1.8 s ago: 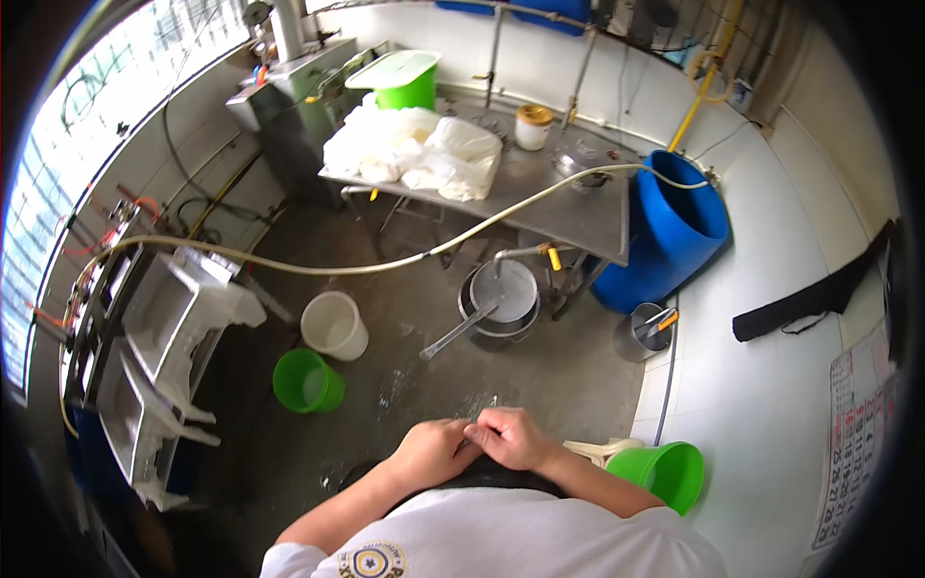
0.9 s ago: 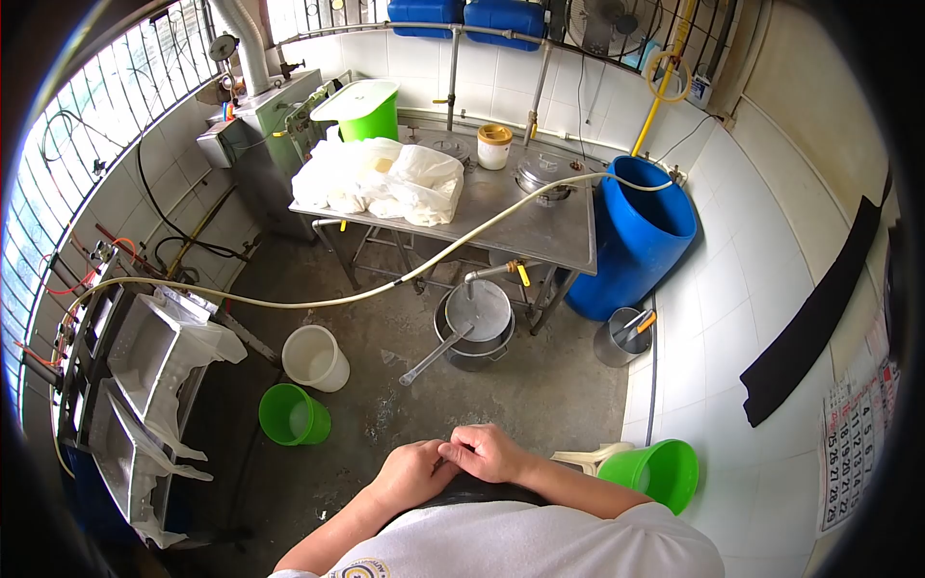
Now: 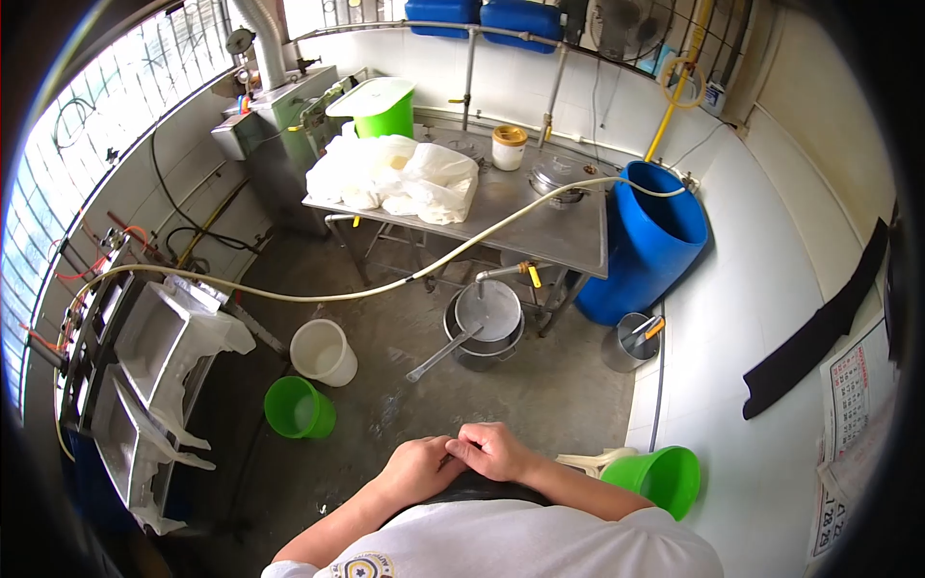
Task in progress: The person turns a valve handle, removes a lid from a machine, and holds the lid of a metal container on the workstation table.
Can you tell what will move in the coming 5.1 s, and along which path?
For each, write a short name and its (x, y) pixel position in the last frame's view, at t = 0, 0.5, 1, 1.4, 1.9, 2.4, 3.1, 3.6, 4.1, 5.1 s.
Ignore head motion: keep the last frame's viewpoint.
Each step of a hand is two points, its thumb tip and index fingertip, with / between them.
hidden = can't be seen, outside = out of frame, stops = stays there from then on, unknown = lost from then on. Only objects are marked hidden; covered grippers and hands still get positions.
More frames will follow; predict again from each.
left hand: (466, 459)/(456, 454) (460, 461)/(451, 457) (458, 461)/(450, 456) (464, 460)/(457, 455) (465, 462)/(460, 456) (468, 462)/(459, 456) (470, 460)/(458, 428) (478, 514)/(493, 397) (478, 507)/(494, 413) (464, 480)/(428, 373)
right hand: (447, 443)/(466, 449) (444, 445)/(468, 450) (443, 443)/(466, 449) (447, 444)/(471, 448) (450, 446)/(474, 451) (450, 447)/(472, 452) (463, 440)/(468, 426) (476, 484)/(454, 381) (467, 456)/(436, 400) (489, 427)/(486, 346)

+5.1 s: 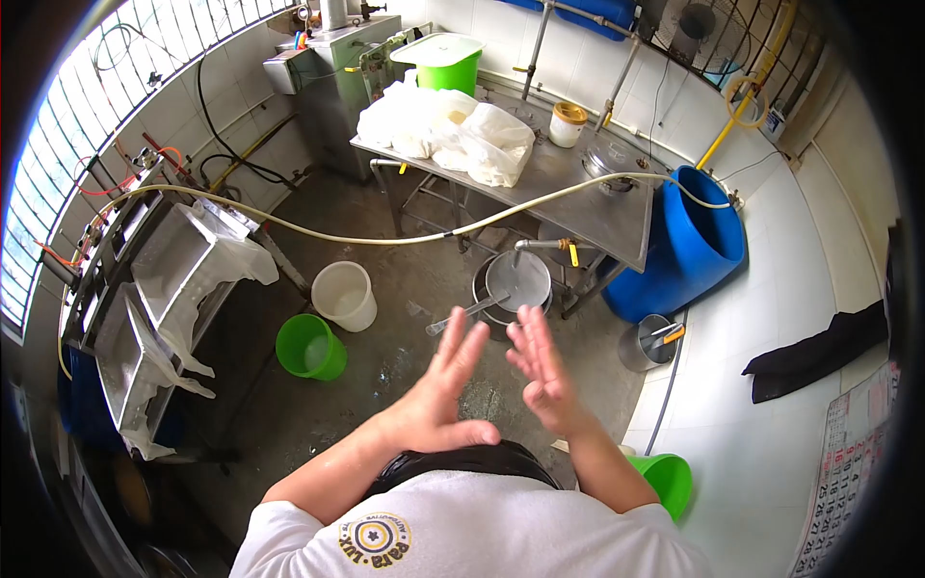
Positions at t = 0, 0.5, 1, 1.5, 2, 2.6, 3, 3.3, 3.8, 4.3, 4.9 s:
left hand: (495, 442)/(479, 323) (493, 446)/(475, 320) (509, 458)/(498, 334) (550, 451)/(539, 344) (587, 442)/(567, 346) (499, 343)/(486, 322) (480, 318)/(467, 303) (500, 285)/(482, 274) (536, 265)/(516, 264) (524, 284)/(501, 285) (521, 294)/(500, 290)
right hand: (534, 390)/(538, 307) (506, 429)/(507, 319) (517, 441)/(501, 331) (550, 436)/(535, 340) (593, 426)/(568, 341) (520, 341)/(516, 320) (516, 314)/(514, 302) (532, 269)/(535, 256) (561, 253)/(567, 253) (564, 258)/(567, 253) (570, 257)/(576, 249)

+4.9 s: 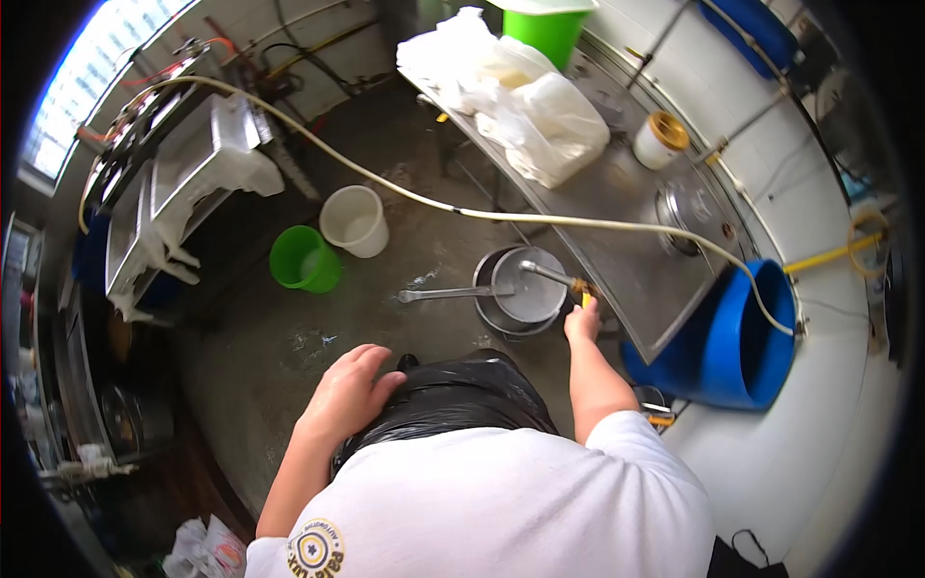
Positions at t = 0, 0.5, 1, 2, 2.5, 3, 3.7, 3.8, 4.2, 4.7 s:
right hand: (576, 302)/(589, 296) (579, 304)/(585, 307) (572, 299)/(573, 305) (548, 318)/(582, 295) unknown

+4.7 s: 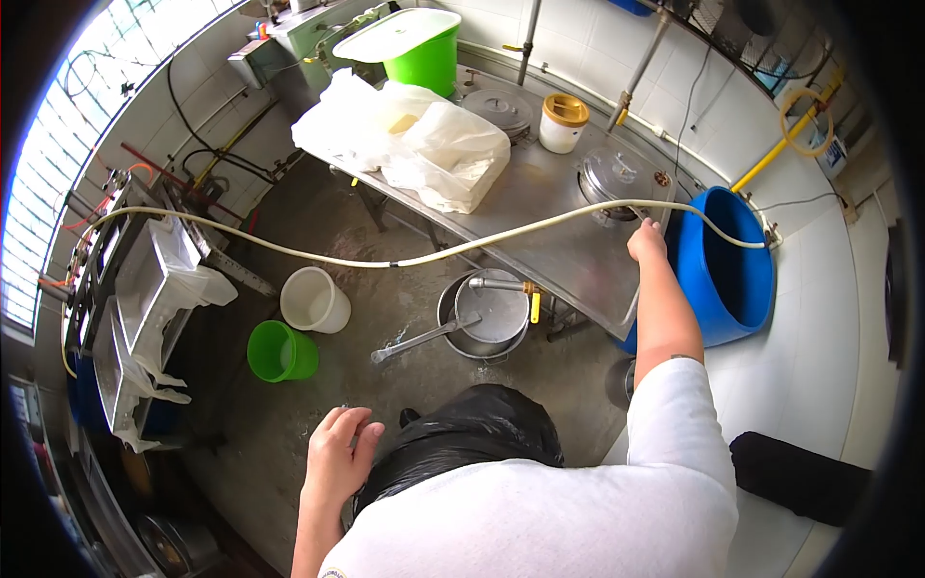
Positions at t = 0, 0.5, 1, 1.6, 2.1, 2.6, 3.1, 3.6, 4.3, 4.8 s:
left hand: (379, 422)/(369, 413) (351, 422)/(336, 407) (350, 434)/(340, 425) (406, 408)/(399, 401) (497, 368)/(492, 357) (484, 303)/(481, 296) (479, 276)/(476, 269) (544, 277)/(538, 269) (573, 311)/(565, 303) (561, 309)/(552, 299)
right hand: (642, 237)/(648, 219) (642, 209)/(636, 212) (636, 221)/(646, 214) (639, 242)/(651, 220) (636, 242)/(651, 219) (633, 228)/(652, 220) (642, 222)/(649, 208) stops

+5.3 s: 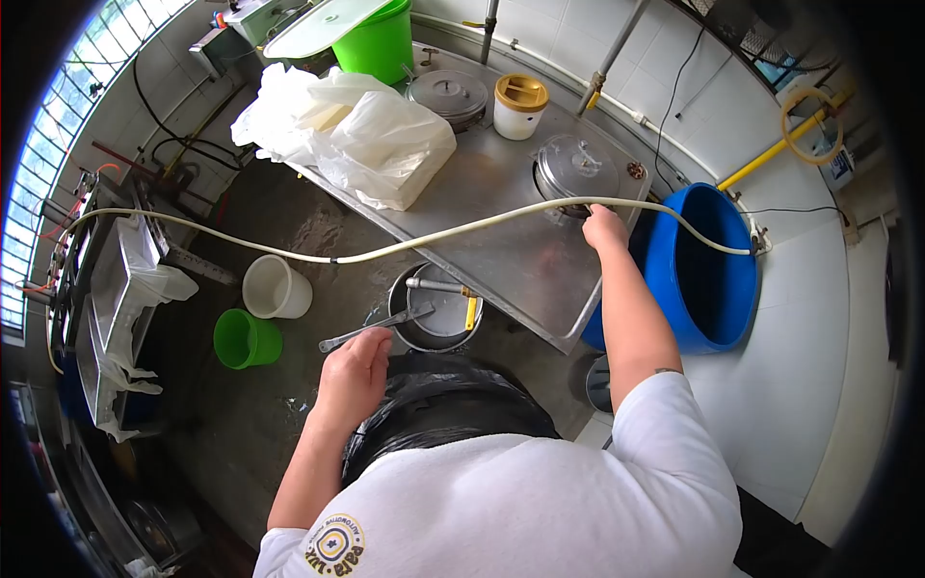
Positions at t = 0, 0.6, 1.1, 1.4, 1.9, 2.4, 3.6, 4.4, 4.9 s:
white rectangular plastic lid: (327, 23) (327, 23) (327, 23) (327, 23) (327, 23) (322, 25) (254, 462) outside outside
left hand: (389, 342)/(389, 335) (406, 348)/(397, 338) (397, 346)/(388, 337) (400, 341)/(392, 331) (317, 116)/(310, 118) (307, 43)/(319, 50) (259, 480)/(258, 468) outside outside
right hand: (594, 214)/(592, 204) (590, 215)/(591, 206) (593, 217)/(592, 211) (593, 218)/(592, 210) (589, 216)/(592, 206) (588, 215)/(592, 202) (570, 205)/(574, 200) (394, 331)/(396, 317) (383, 346)/(385, 331)

